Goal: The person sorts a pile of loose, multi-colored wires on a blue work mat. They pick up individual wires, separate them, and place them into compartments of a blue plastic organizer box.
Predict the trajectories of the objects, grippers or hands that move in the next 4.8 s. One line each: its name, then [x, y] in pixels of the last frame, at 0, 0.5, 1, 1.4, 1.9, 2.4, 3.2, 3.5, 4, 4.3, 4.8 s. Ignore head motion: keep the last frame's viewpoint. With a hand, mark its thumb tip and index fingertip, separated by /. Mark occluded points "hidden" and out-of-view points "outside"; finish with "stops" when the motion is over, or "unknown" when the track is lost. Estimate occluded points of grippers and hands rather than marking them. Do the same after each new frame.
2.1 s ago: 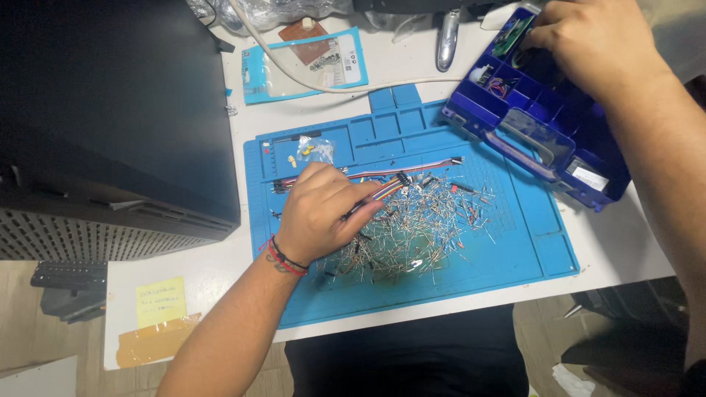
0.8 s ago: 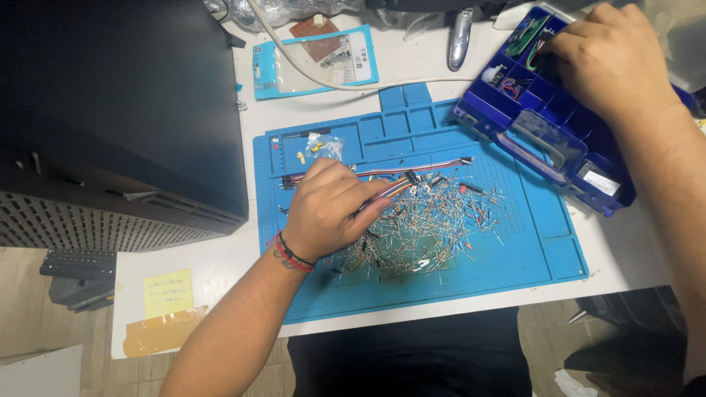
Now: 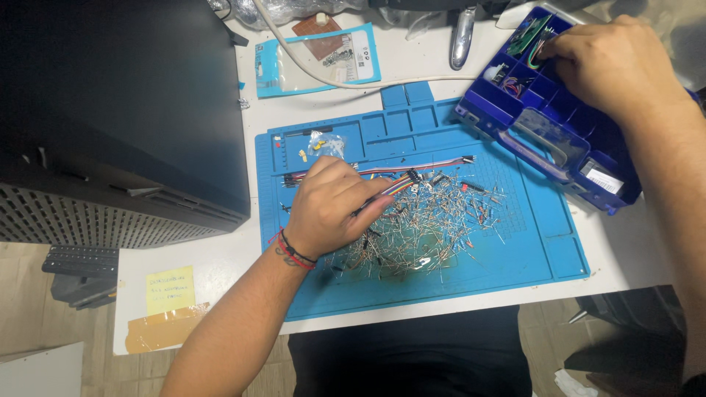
rainbow ribbon jumper cable: [395, 186] [395, 186] [394, 186] [383, 195] [383, 195] [373, 201] [376, 174] [388, 170] [410, 165] [410, 163] [409, 183]
left hand: [391, 198]/[386, 187] [391, 198]/[384, 191] [387, 195]/[386, 189] [346, 164]/[351, 152] [319, 151]/[326, 139] [356, 215]/[350, 207] [362, 179]/[344, 180] [367, 179]/[365, 153] [345, 163]/[350, 157] [367, 179]/[361, 168] [390, 192]/[391, 185]
right hand: [564, 58]/[545, 52] [560, 59]/[544, 37] [560, 60]/[546, 48] [560, 59]/[544, 50] [437, 172]/[428, 152] [388, 213]/[385, 195] [404, 184]/[386, 181] [414, 174]/[396, 179] [430, 161]/[420, 172] [425, 165]/[422, 168] [411, 181]/[417, 170]

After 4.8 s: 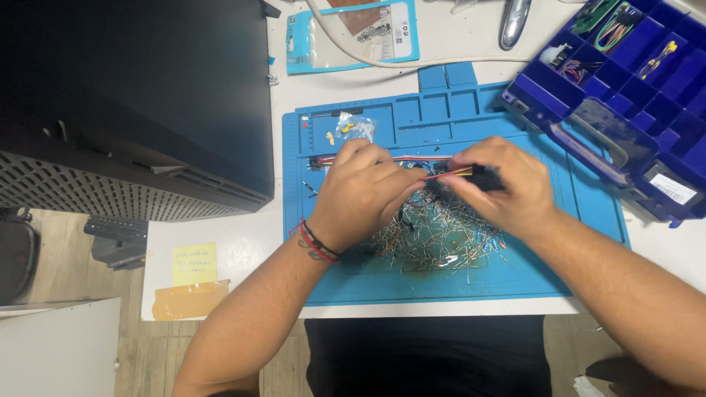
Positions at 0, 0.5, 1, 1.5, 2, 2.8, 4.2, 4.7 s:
rainbow ribbon jumper cable: [443, 174] [455, 171] [452, 181] [454, 188] [451, 199] [444, 202] [439, 196] [459, 161]
left hand: [421, 182]/[424, 175] [428, 191]/[434, 180] [435, 209]/[445, 192] [450, 215]/[458, 193] [443, 209]/[444, 205] [449, 222]/[451, 189] [438, 198]/[438, 189] [437, 197]/[434, 166]
right hand: [445, 172]/[454, 160] [452, 167]/[472, 130] [460, 172]/[473, 147] [420, 226]/[439, 137] [427, 219]/[420, 185] [427, 207]/[426, 183] [427, 193]/[430, 184] [478, 148]/[465, 151]

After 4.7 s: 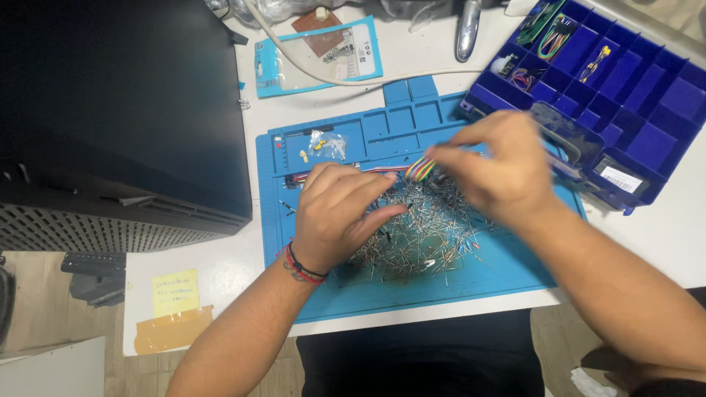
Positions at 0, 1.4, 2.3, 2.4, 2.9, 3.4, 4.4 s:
rainbow ribbon jumper cable: [420, 169] [573, 55] stops
black connector wire bundle: hidden hidden [380, 184] [380, 184] [380, 182] [395, 179] [391, 184]
left hand: [404, 204]/[396, 175] [384, 191]/[381, 180] [370, 192]/[359, 176] [382, 209]/[370, 183] [375, 182]/[371, 175] [382, 185]/[388, 177] [393, 191]/[395, 170]
right hand: [437, 155]/[426, 158] [606, 54]/[576, 43] [419, 167]/[411, 154] [421, 163]/[413, 150] [418, 166]/[409, 151] [401, 185]/[394, 160] [406, 187]/[402, 174]

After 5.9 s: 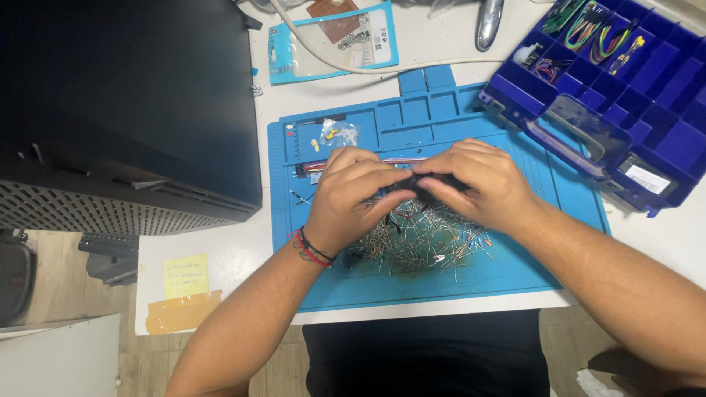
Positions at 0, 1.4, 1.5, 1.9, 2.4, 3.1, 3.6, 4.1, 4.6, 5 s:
gray jumper wire: hidden hidden hidden [409, 186] [413, 188] [431, 166] [477, 152] [488, 143] [481, 168] [442, 187]
left hand: [414, 190]/[411, 173] [402, 202]/[401, 183] [407, 211]/[401, 189] [400, 201]/[397, 196] [406, 193]/[404, 187] [396, 182]/[400, 174] [388, 186]/[389, 190] [393, 188]/[395, 166] [397, 187]/[414, 195] [444, 263]/[457, 257]
right hand: [419, 177]/[413, 169] [494, 108]/[493, 99] [463, 142]/[462, 135] [421, 192]/[425, 187] [422, 183]/[422, 184] [458, 152]/[453, 150] [510, 140]/[508, 137] [524, 129]/[525, 127] [504, 147]/[503, 142] [444, 154]/[442, 154]

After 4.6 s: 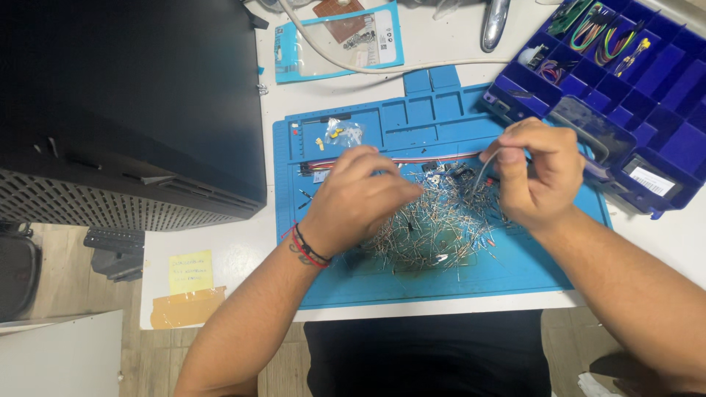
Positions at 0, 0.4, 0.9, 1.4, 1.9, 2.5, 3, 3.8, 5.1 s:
gray jumper wire: [485, 168] [446, 187] [422, 196] [408, 204] [445, 174] [411, 180] [426, 179] [426, 187] [424, 174]
left hand: [401, 186]/[419, 195] [448, 262]/[461, 256] [408, 225]/[419, 218] [364, 152]/[369, 138] [410, 188]/[424, 182] [404, 194]/[414, 176] [413, 192]/[433, 177] [419, 197]/[418, 187] [415, 183]/[419, 178]
right hand: [509, 148]/[508, 142] [449, 154]/[447, 154] [421, 183]/[424, 184] [418, 216]/[419, 214] [474, 172]/[468, 169] [420, 190]/[420, 191] [430, 187]/[429, 185] [431, 182]/[431, 181] [432, 173]/[427, 162]

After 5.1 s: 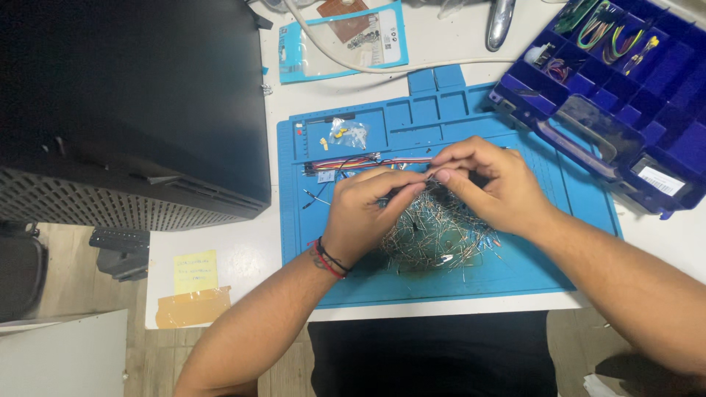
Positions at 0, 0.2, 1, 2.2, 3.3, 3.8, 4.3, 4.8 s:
right hand: [439, 173]/[434, 162] [431, 195]/[433, 160] [438, 182]/[435, 161] [439, 173]/[433, 176] [435, 173]/[433, 174] [433, 181]/[431, 177] [425, 186]/[423, 169] [427, 183]/[425, 169]

